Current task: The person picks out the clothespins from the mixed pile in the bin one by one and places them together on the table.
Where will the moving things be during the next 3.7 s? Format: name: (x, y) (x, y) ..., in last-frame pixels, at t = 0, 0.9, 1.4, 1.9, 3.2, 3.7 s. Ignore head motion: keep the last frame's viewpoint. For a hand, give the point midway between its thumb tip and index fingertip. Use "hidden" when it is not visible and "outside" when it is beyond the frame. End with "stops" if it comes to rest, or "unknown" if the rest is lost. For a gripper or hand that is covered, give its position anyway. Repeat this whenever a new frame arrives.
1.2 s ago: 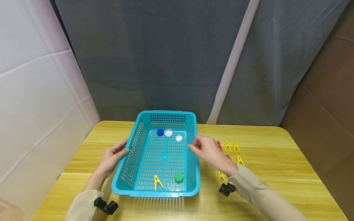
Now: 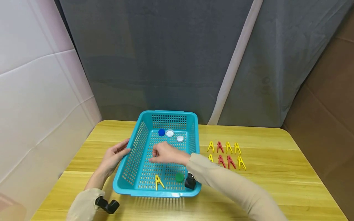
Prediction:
yellow clothespin: (159, 181) (159, 181) (157, 181) (154, 172) (152, 161) (157, 147)
right hand: (145, 160) (148, 179) (150, 180) (147, 170) (148, 164) (152, 151)

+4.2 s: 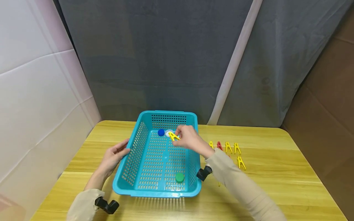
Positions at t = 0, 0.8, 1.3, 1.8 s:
yellow clothespin: (174, 136) (213, 141) (228, 152) (234, 169)
right hand: (167, 140) (206, 143) (221, 155) (227, 172)

